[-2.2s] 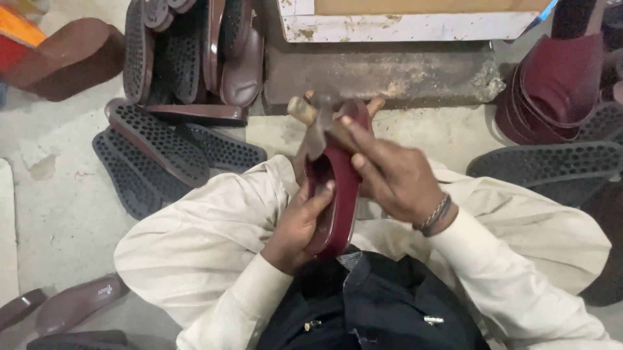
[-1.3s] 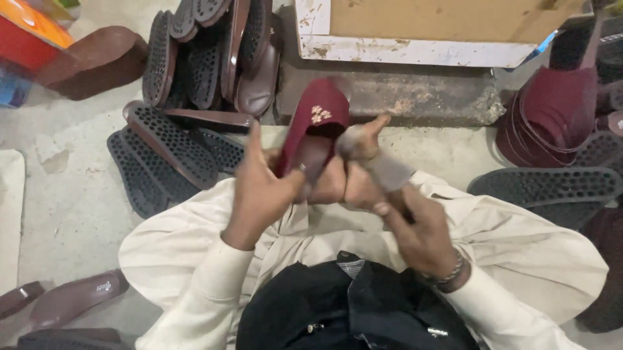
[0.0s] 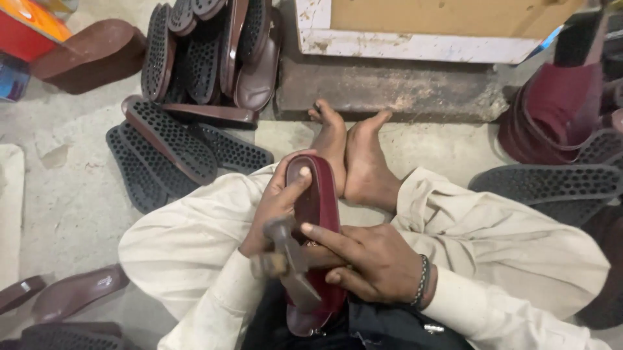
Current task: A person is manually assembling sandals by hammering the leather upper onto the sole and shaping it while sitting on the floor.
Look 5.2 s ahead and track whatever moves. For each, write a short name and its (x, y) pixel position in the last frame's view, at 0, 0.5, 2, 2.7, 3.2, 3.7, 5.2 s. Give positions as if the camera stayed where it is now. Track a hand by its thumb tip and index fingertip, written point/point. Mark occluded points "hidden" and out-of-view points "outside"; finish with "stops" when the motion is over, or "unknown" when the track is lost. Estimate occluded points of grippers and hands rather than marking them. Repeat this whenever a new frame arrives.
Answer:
maroon sandal with flower ornament: (313, 238) (299, 228) (357, 243) (346, 216) (270, 126) (291, 105) (321, 141)
wooden-handled hammer: (307, 259) (305, 269) (438, 120) (417, 189) (418, 190) (396, 205) (431, 185)
left hand: (309, 169)/(315, 154) (281, 172)/(280, 164) (390, 171)/(388, 140) (359, 138)/(351, 139) (300, 156)/(285, 136) (337, 130)/(309, 132) (315, 165)/(316, 165)
right hand: (332, 269)/(310, 220) (323, 289)/(305, 237) (389, 149)/(387, 145) (390, 178)/(390, 167) (391, 171)/(397, 169) (365, 185)/(375, 176) (334, 190)/(328, 177)

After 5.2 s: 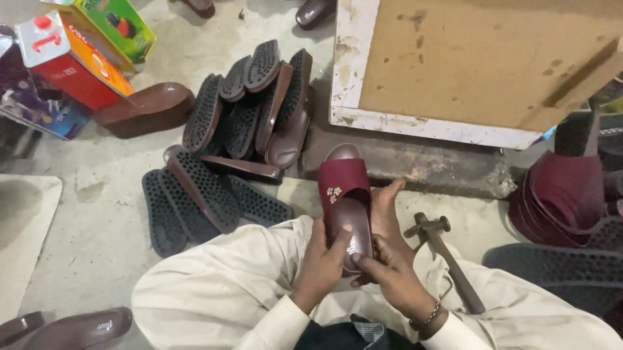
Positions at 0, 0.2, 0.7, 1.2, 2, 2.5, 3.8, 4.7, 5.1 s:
maroon sandal with flower ornament: (346, 206) (307, 199) hidden hidden hidden hidden hidden hidden hidden
tan cabinet door: (482, 60) (482, 60) (482, 60) (471, 70) (564, 78) stops
stack of brown soles with black tread: (557, 266) (557, 266) (557, 266) (557, 266) (557, 266) (557, 266) outside outside (527, 210)
left hand: (339, 228)/(338, 227) (280, 218)/(307, 225) (311, 222)/(301, 234) (375, 178)/(368, 184) (368, 178)/(361, 181) (367, 180)/(362, 183) (399, 200)/(393, 194) (401, 201)/(397, 193) (517, 233)/(478, 180)
right hand: (356, 254)/(350, 239) (338, 236)/(328, 225) (288, 46)/(294, 22) (518, 108)/(545, 84) (432, 77)/(435, 67) (404, 103)/(406, 92) (593, 255)/outside (591, 251)/(617, 272) (486, 240)/(499, 228)

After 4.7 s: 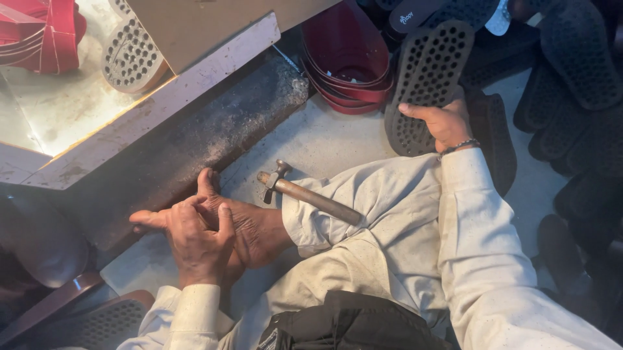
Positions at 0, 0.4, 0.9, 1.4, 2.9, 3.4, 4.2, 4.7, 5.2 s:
stack of brown soles with black tread: (428, 83) (296, 156) (75, 132) outside (46, 42) (36, 43) (1, 63) (24, 68) (24, 68)
maroon leather upper with flower ornament: hidden hidden hidden hidden hidden hidden outside outside (116, 132)
left hand: (217, 207)/(205, 206) (283, 223)/(232, 160) outside/(21, 114) outside (64, 68)/(33, 51) (74, 92)/(5, 51) (68, 98)/outside outside (89, 159)/(104, 161)
right hand: (401, 102)/(429, 101) (288, 218)/(295, 187) (72, 138)/(64, 146) outside (63, 96)/(88, 90) (87, 94)/(74, 72) outside outside (203, 150)/(207, 129)

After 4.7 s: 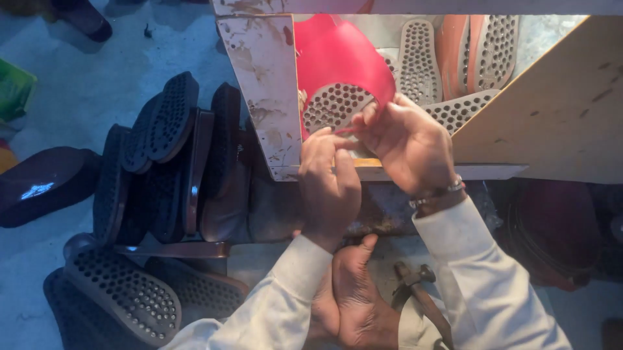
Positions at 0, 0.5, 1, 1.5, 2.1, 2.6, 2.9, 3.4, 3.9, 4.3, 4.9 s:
tan cabinet door: (550, 102) (550, 102) (550, 102) (550, 102) (550, 102) (550, 102) (550, 102) (582, 126) (492, 255) stops
maroon leather upper with flower ornament: (343, 63) (407, 204) (449, 259) (395, 262) (394, 255) (420, 260) (605, 251) outside (588, 214) (416, 308) (369, 306)
brown sole with black tread: (420, 60) (420, 60) (420, 60) (422, 53) (413, 94) (398, 160) (352, 263) (355, 283) (365, 290) (401, 349) (368, 324)
left hand: (341, 150)/(354, 141) (378, 211)/(381, 215) (453, 108)/(443, 109) (420, 83)/(415, 77) (437, 34)/(446, 38) (392, 176)/(384, 170) (357, 273)/(345, 257) (355, 296)/(352, 286) (357, 311)/(356, 286) (413, 327)/(417, 278) (382, 333)/(385, 291)
right hand: (390, 104)/(378, 111) (463, 262)/(471, 246) (427, 291)/(429, 289) (367, 302)/(367, 303) (371, 289)/(365, 288) (411, 273)/(404, 270) outside outside (583, 232)/(560, 229) (408, 326)/(412, 301) (397, 293)/(385, 284)

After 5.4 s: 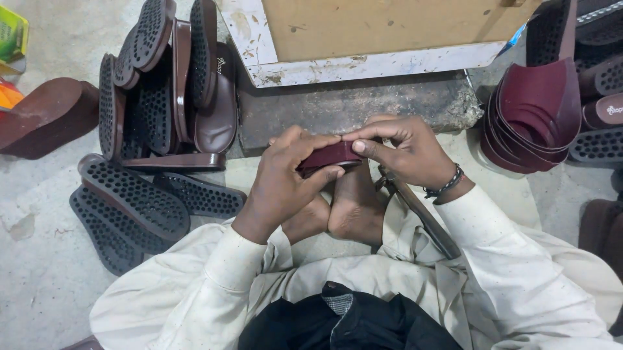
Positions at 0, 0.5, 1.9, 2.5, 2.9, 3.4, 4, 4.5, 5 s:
maroon leather upper with flower ornament: (329, 156) (331, 153) (335, 229) (323, 249) (321, 244) (318, 236) (316, 236) (317, 235) (312, 223)
brown sole with black tread: (331, 168) (333, 166) (327, 241) (314, 267) (314, 259) (324, 250) (327, 248) (329, 248) (324, 228)
left hand: (343, 169)/(338, 135) (341, 168)/(338, 135) (348, 281)/(332, 243) (332, 295)/(319, 257) (330, 291)/(317, 258) (328, 279)/(317, 245) (327, 258)/(324, 243) (327, 243)/(325, 242) (317, 239)/(315, 245)
right hand: (353, 143)/(342, 139) (350, 145)/(341, 137) (342, 224)/(350, 231) (311, 242)/(321, 242) (309, 238)/(322, 241) (313, 223)/(327, 221) (315, 223)/(331, 224) (316, 223)/(332, 224) (326, 215)/(321, 201)

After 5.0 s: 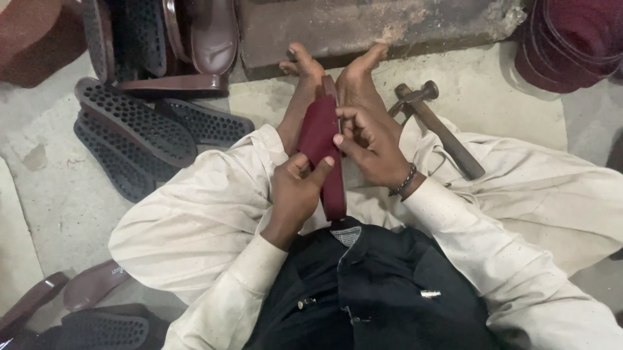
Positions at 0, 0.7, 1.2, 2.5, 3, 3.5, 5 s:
maroon leather upper with flower ornament: (321, 146) (321, 156) (322, 153) (324, 158) (326, 158) (322, 160) (328, 121)
left hand: (326, 162)/(325, 169) (318, 162)/(318, 183) (323, 163)/(320, 187) (319, 114)/(321, 123) (318, 110)/(321, 122) (321, 114)/(322, 117) (334, 204)/(299, 171)
right hand: (336, 136)/(331, 121) (339, 149)/(335, 114) (333, 148)/(336, 107) (329, 137)/(333, 111) (332, 126)/(334, 116) (331, 128)/(337, 118) (353, 183)/(336, 148)

